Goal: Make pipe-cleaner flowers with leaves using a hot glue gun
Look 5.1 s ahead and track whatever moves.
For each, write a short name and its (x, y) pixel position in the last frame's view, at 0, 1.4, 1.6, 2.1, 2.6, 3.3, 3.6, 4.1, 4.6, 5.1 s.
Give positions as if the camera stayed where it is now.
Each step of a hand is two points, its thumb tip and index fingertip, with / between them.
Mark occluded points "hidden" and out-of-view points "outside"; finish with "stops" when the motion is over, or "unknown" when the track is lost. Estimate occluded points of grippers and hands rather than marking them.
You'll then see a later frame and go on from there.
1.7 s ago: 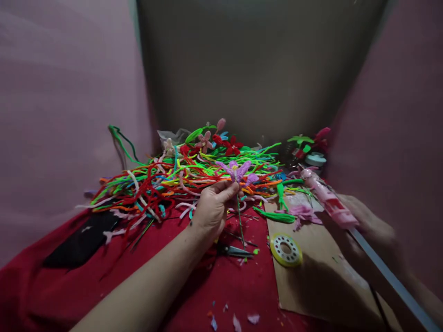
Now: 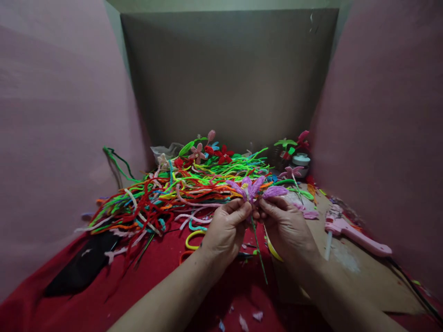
purple pipe-cleaner flower: (251, 191) (255, 192) (254, 193) (258, 198) (259, 197) (259, 198) (259, 195) (266, 202) stops
left hand: (256, 205)/(250, 204) (259, 211)/(252, 211) (263, 213)/(255, 212) (261, 217)/(255, 215) (261, 215)/(261, 218) (263, 216)/(262, 216) (262, 213)/(261, 215) (263, 218)/(261, 226) (263, 217)/(262, 213) (262, 216)/(258, 226)
right hand: (259, 201)/(266, 202) (257, 207)/(259, 208) (256, 208)/(258, 210) (258, 215)/(256, 206) (261, 217)/(262, 212) (265, 220)/(269, 216) (261, 214)/(257, 205) (261, 218)/(265, 216) (259, 212)/(268, 218) (259, 217)/(267, 220)

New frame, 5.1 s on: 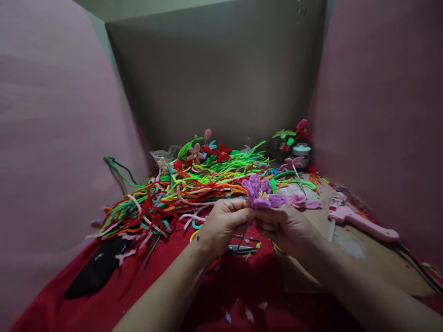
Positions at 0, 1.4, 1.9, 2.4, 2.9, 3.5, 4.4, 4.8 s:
purple pipe-cleaner flower: (262, 196) (225, 178) (222, 180) (226, 183) (237, 191) (241, 194) (248, 194) (250, 193)
yellow tape roll: (277, 246) (250, 202) (248, 202) (252, 210) (257, 220) (261, 224) (259, 228) (258, 227)
left hand: (258, 211)/(256, 220) (226, 190)/(234, 190) (226, 193)/(227, 194) (229, 193)/(232, 198) (241, 203)/(241, 209) (243, 207)/(243, 215) (246, 208)/(243, 216) (244, 210)/(241, 199)
right hand: (254, 211)/(263, 214) (248, 210)/(244, 176) (245, 206)/(234, 187) (245, 203)/(249, 215) (238, 204)/(242, 215) (240, 206)/(241, 205) (241, 207)/(234, 205) (242, 203)/(244, 204)

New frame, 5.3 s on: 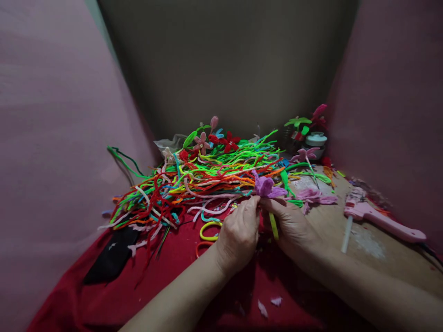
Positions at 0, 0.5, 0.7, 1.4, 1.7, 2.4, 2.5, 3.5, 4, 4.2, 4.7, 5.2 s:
purple pipe-cleaner flower: (267, 188) (267, 188) (268, 187) (266, 190) (266, 192) (266, 193) (266, 194) (266, 191) (267, 194) (267, 195) (265, 195) (259, 195)
left hand: (256, 214)/(263, 200) (254, 210)/(256, 194) (254, 213)/(265, 199) (257, 205)/(261, 207) (257, 198)/(256, 210) (255, 196)/(255, 209) (256, 198)/(255, 211) (256, 211)/(259, 214) (251, 212)/(258, 216) (253, 212)/(258, 218) (254, 207)/(253, 215) (252, 208)/(249, 219)
right hand: (259, 199)/(261, 199) (260, 200)/(263, 201) (260, 199)/(265, 202) (257, 201)/(256, 197) (255, 202)/(253, 200) (259, 208)/(258, 215) (259, 208)/(259, 213) (257, 206)/(256, 198) (257, 208)/(255, 199) (258, 208)/(255, 199) (257, 212)/(256, 207) (255, 209)/(256, 212)

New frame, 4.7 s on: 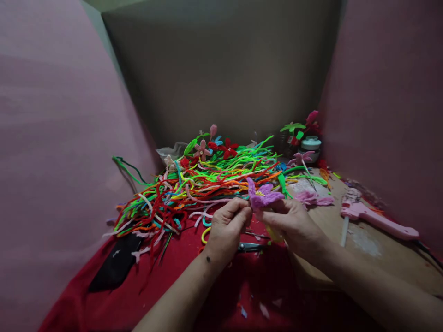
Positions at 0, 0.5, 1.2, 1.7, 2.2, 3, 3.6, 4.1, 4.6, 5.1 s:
purple pipe-cleaner flower: (262, 197) (256, 198) (258, 199) (264, 202) (254, 226) (254, 213) (262, 206) (269, 185) (269, 183) (264, 181)
yellow tape roll: (274, 232) (269, 228) (268, 229) hidden hidden hidden hidden (281, 221) (281, 217) (282, 212)
left hand: (253, 209)/(252, 217) (251, 210)/(249, 221) (255, 215)/(256, 225) (248, 205)/(246, 193) (259, 211)/(259, 220) (245, 202)/(247, 197) (268, 221)/(262, 215) (272, 213)/(263, 201) (258, 203)/(265, 205) (263, 196)/(262, 203)
right hand: (255, 214)/(254, 209) (254, 211)/(254, 214) (253, 214)/(250, 222) (261, 207)/(255, 212) (255, 221)/(250, 227) (260, 216)/(254, 220) (266, 209)/(262, 212) (265, 197)/(274, 208) (262, 199)/(267, 202) (263, 197)/(261, 192)

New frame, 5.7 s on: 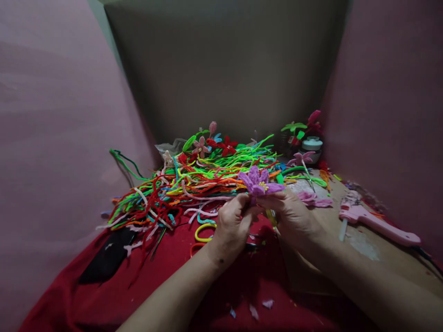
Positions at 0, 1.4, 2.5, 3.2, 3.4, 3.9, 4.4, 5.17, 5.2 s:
purple pipe-cleaner flower: (259, 184) (263, 189) (273, 191) (277, 194) (271, 204) (271, 216) (272, 221) (280, 183) (280, 183)
yellow tape roll: (271, 217) (273, 225) (287, 225) (289, 226) (289, 235) (290, 241) (291, 248) (288, 220) (288, 220)
left hand: (261, 207)/(259, 208) (251, 207)/(266, 207) (262, 199)/(273, 183) (256, 216)/(263, 205) (248, 176)/(247, 167) (262, 188)/(260, 192) (293, 189)/(279, 195) (272, 204)/(270, 192) (271, 202)/(269, 191)
right hand: (257, 199)/(254, 196) (255, 202)/(261, 208) (267, 203)/(272, 212) (275, 203)/(284, 217) (275, 213)/(290, 231) (273, 222)/(289, 242) (279, 228)/(293, 246) (272, 196)/(271, 187) (272, 196)/(272, 187)

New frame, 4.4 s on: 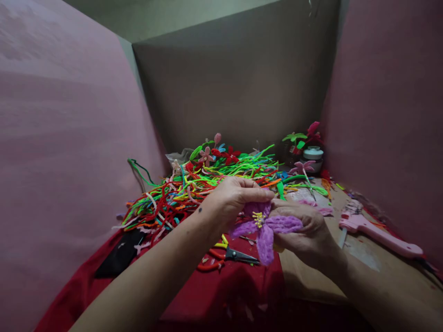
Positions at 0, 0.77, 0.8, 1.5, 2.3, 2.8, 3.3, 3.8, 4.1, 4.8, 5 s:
purple pipe-cleaner flower: (262, 223) (274, 190) (274, 190) (266, 190) (267, 192) (265, 190) (264, 193) stops
yellow tape roll: (278, 247) (280, 224) (280, 224) (275, 221) (272, 222) (277, 222) (273, 223) (272, 224) (273, 224) (272, 227) (274, 222)
left hand: (281, 195)/(270, 200) (267, 209)/(266, 198) (266, 208)/(265, 197) (259, 203)/(261, 209) (259, 208)/(259, 216) (261, 205)/(255, 214) (262, 214)/(262, 214) (261, 206)/(257, 216) (260, 206)/(261, 215) (260, 206)/(255, 221) (260, 205)/(256, 216)
right hand: (269, 229)/(280, 246) (266, 202)/(265, 194) (266, 201)/(266, 193) (261, 201)/(263, 198) (259, 201)/(264, 205) (262, 203)/(265, 203) (260, 203)/(263, 202) (258, 207)/(258, 203) (262, 207)/(262, 207) (256, 212)/(256, 204) (260, 207)/(259, 204)

